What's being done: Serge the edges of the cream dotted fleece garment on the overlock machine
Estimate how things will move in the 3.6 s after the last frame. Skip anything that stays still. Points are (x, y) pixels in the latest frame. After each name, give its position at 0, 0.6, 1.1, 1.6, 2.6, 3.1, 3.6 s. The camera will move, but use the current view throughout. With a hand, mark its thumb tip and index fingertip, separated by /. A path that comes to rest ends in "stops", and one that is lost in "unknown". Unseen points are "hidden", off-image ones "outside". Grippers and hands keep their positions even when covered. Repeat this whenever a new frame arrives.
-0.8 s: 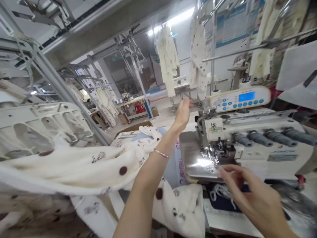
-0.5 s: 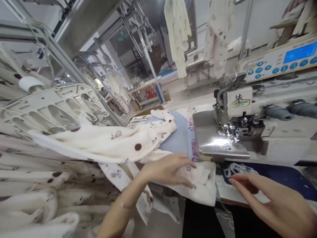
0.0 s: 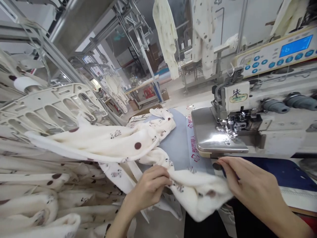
cream dotted fleece garment: (143, 149) (140, 151) (142, 152) (146, 151) (155, 142) (176, 127) (156, 142)
white elastic band loop: hidden hidden hidden hidden hidden outside (312, 167)
left hand: (166, 182)/(176, 188) (187, 194)/(179, 175) (189, 181)/(195, 177) (194, 181)/(195, 168) (211, 121)/(212, 122) (222, 142)/(241, 138) outside/(286, 133)
right hand: (221, 165)/(218, 162) (200, 187)/(196, 184) (219, 193)/(213, 179) (245, 176)/(242, 182) (238, 158)/(227, 164) outside outside

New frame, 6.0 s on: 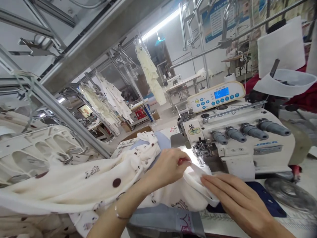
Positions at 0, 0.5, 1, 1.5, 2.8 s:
cream dotted fleece garment: (130, 177) (134, 174) (135, 171) (130, 177) (127, 180)
white elastic band loop: (201, 178) (202, 173) (200, 173) (200, 175) (207, 185)
left hand: (190, 166)/(192, 169) (196, 160)/(193, 163) unknown
right hand: (225, 199)/(208, 185) (228, 194)/(206, 183) (220, 188)/(206, 173) (214, 184)/(204, 171) (219, 190)/(203, 177)

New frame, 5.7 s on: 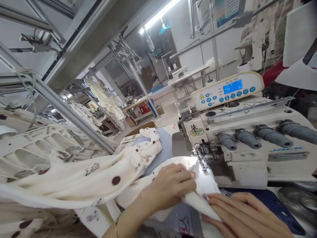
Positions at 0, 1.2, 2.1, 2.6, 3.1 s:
cream dotted fleece garment: (126, 177) (120, 187) (128, 177) stops
white elastic band loop: (207, 185) (214, 196) (203, 171) (212, 183) (199, 170)
left hand: (189, 186)/(191, 187) outside (183, 172)/(187, 170) (202, 216)/(205, 199) (185, 172)/(188, 172)

